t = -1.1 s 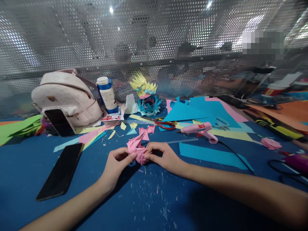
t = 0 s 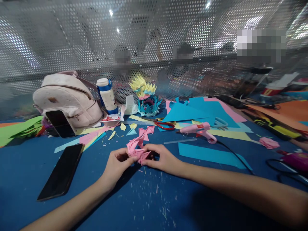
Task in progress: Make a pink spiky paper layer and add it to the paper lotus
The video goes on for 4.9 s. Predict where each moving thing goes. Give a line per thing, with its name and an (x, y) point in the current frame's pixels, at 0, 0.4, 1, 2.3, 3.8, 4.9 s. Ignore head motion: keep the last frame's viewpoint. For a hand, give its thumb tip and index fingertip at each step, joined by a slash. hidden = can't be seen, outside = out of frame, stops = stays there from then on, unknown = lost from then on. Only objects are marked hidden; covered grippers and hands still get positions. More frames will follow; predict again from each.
pink spiky paper ring: (138, 150) (138, 144) (138, 165) stops
pink hot glue gun: (199, 130) (199, 130) (199, 130) (200, 129) (163, 122) (158, 132)
small folded pink paper spike: (142, 133) (142, 133) (142, 133) (146, 136) (138, 132) (136, 130)
left hand: (140, 157)/(134, 161) (132, 147)/(133, 150) (125, 149)/(130, 147) (145, 135)/(150, 137) (138, 133)/(136, 133) (136, 132)/(136, 130)
right hand: (141, 163)/(141, 158) (142, 155)/(144, 157) (159, 189)/(146, 178) (206, 136)/(205, 135) (160, 130)/(162, 136) (157, 140)/(152, 134)

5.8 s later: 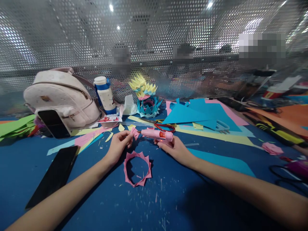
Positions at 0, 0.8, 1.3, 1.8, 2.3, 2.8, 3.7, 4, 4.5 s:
right hand: (157, 143)/(152, 137) (158, 141)/(157, 143) (158, 141)/(158, 145) (158, 141)/(161, 147) (157, 141)/(164, 150) (157, 141)/(162, 149) (157, 141)/(163, 148) (158, 142)/(161, 147) (158, 142)/(164, 148)

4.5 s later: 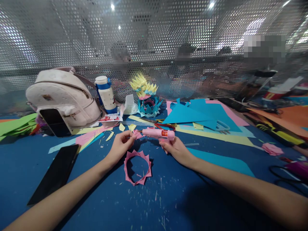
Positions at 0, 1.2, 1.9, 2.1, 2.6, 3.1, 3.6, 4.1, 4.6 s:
pink hot glue gun: (160, 134) (159, 134) (158, 135) (158, 135) (158, 135) (158, 135) (160, 133) (169, 129) (209, 133)
left hand: (138, 135)/(134, 142) (135, 133)/(131, 139) (134, 132)/(130, 139) (134, 132)/(130, 139) (133, 132)/(130, 138) (133, 132)/(130, 138) (132, 132)/(130, 138) (133, 135)/(132, 141) (135, 139)/(135, 142)
right hand: (158, 141)/(164, 147) (157, 141)/(163, 147) (157, 141)/(163, 148) (157, 141)/(162, 148) (157, 141)/(163, 149) (157, 141)/(164, 148) (158, 140)/(159, 144) (168, 136)/(169, 132) (210, 139)/(209, 137)

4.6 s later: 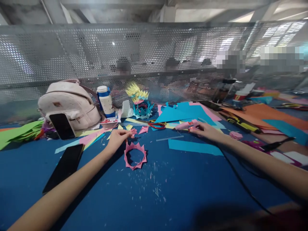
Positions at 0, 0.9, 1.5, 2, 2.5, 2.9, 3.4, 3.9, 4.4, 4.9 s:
pink spiky paper ring: (135, 156) (135, 156) (135, 156) (132, 154) (142, 162) (139, 161) stops
small folded pink paper spike: (133, 132) (135, 132) (136, 141) (138, 153) (140, 153) (141, 161) (139, 167) (139, 167) stops
left hand: (133, 132)/(133, 135) (135, 133)/(135, 134) (128, 141)/(129, 137) (126, 161)/(127, 162) (133, 167)/(134, 168) (133, 166)/(133, 167) (132, 167)/(134, 168) (136, 164)/(135, 164) stops
right hand: (189, 129)/(190, 129) (137, 130)/(137, 128) (139, 144)/(139, 144) (141, 154)/(141, 153) (142, 153)/(142, 153) (143, 160)/(143, 161) (143, 163)/(144, 164) (143, 165)/(143, 166) (144, 163)/(142, 165) (144, 163)/(143, 164)

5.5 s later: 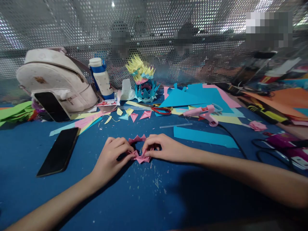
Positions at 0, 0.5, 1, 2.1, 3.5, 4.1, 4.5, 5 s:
pink spiky paper ring: (140, 149) (139, 149) (137, 141) (140, 148) (141, 147) (137, 141) (141, 146) (144, 148)
left hand: (135, 153)/(135, 154) (135, 153)/(135, 154) (126, 142)/(121, 126) (137, 132)/(140, 134) (138, 136)/(141, 133) (138, 132)/(135, 136) (144, 139)/(137, 142) (147, 142)/(139, 144)
right hand: (146, 154)/(143, 157) (144, 160)/(142, 157) (143, 148)/(143, 147) (148, 136)/(147, 138) (151, 138)/(150, 139) (148, 133)/(148, 139) (152, 137)/(155, 146) (152, 137)/(158, 145)

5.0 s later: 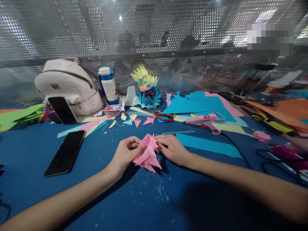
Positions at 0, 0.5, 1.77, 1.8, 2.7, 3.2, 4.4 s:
pink spiky paper ring: (148, 153) (148, 154) (148, 153) (148, 153) (151, 154) (152, 157) (141, 143)
left hand: (151, 147)/(143, 149) (148, 145)/(140, 150) (148, 144)/(140, 150) (148, 144)/(141, 150) (150, 145)/(141, 152) (150, 147)/(141, 154) (136, 144)/(134, 146)
right hand: (156, 143)/(161, 151) (156, 141)/(154, 143) (153, 142)/(154, 142) (153, 142)/(153, 142) (151, 144)/(156, 143) (154, 142)/(152, 140) (150, 146)/(149, 146)

